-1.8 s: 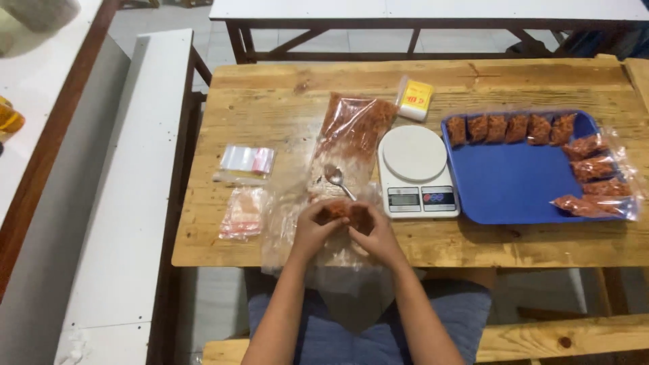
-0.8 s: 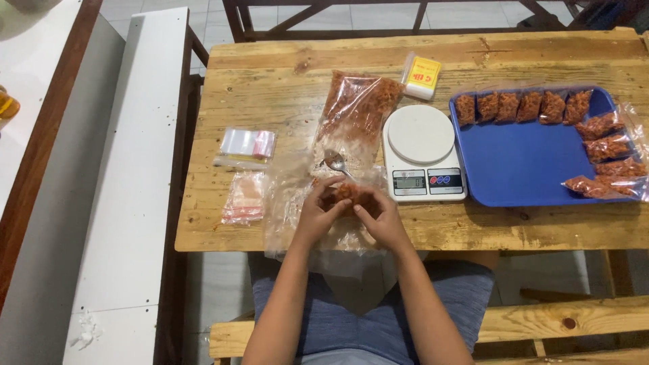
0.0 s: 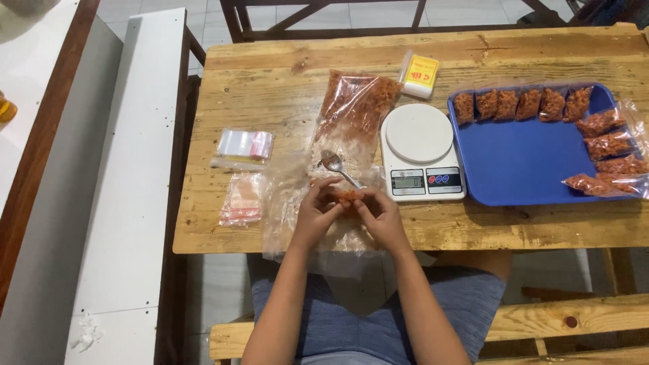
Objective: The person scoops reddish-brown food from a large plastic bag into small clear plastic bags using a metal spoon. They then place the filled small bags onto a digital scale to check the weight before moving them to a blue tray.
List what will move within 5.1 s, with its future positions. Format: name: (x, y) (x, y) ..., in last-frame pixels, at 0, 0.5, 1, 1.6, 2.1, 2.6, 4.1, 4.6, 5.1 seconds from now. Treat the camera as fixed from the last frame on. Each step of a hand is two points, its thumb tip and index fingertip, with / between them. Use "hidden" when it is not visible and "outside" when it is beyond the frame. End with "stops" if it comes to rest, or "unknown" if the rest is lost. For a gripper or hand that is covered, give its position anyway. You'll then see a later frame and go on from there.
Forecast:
small clear bag of reddish-brown food: (349, 197) (352, 198) (348, 198) (350, 201) (353, 198) (405, 151) (415, 140) stops
left hand: (350, 205)/(339, 178) (352, 209)/(334, 173) (350, 205)/(343, 180) (360, 217)/(353, 184) (361, 218)/(354, 188) (355, 206)/(349, 186) (349, 202)/(347, 185) (345, 200)/(346, 186) (343, 200)/(344, 184)
right hand: (355, 204)/(353, 197) (352, 216)/(358, 187) (348, 213)/(352, 191) (351, 204)/(351, 196) (353, 210)/(347, 199) (412, 153)/(409, 141) (348, 224)/(347, 218) (353, 216)/(349, 207) (368, 212)/(390, 180)

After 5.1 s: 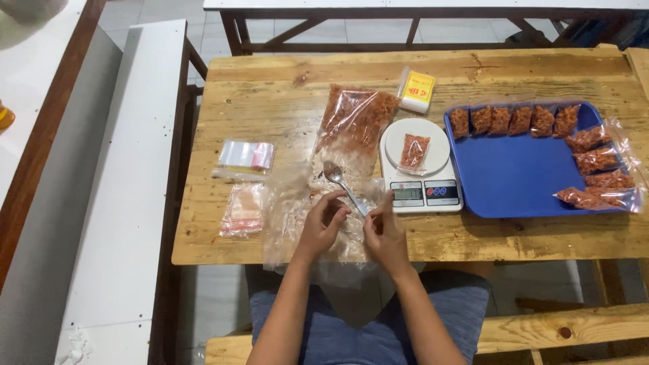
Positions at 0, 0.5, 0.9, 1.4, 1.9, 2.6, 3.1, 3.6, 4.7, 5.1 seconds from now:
small clear bag of reddish-brown food: (414, 152) (414, 152) (414, 152) (408, 154) (350, 203) (361, 188) (365, 181) (362, 186) (361, 179) (362, 177)
left hand: (345, 209)/(346, 193) (347, 209)/(348, 194) (352, 207)/(355, 198) (352, 209)/(349, 192) (355, 211)/(349, 197) (335, 199)/(345, 195) (334, 200)/(344, 197) (340, 203)/(346, 198) stops
right hand: (369, 221)/(391, 189) (382, 204)/(384, 187) (405, 172)/(414, 155) (408, 169)/(405, 163) (351, 201)/(351, 191) (357, 184)/(356, 177) (362, 180)/(363, 180) (346, 186)/(349, 182) (354, 190)/(356, 174) (344, 184)/(351, 176)

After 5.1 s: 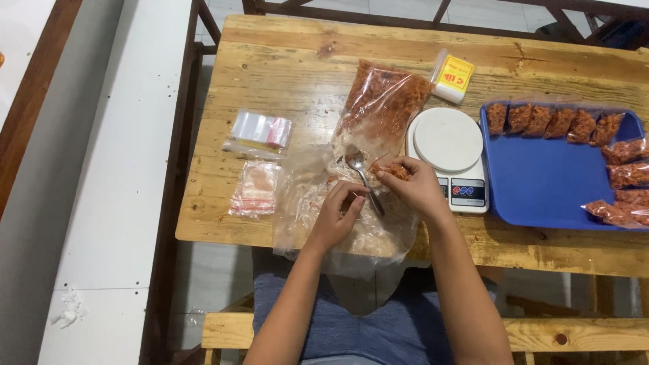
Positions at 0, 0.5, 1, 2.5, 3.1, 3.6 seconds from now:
small clear bag of reddish-brown food: (391, 171) (391, 175) (391, 176) (436, 167) (452, 144) (452, 144)
right hand: (371, 177)/(378, 168) (385, 173)/(383, 164) (371, 170)/(378, 164) (442, 165)/(446, 157) (436, 177)/(437, 171) (375, 219)/(374, 219)

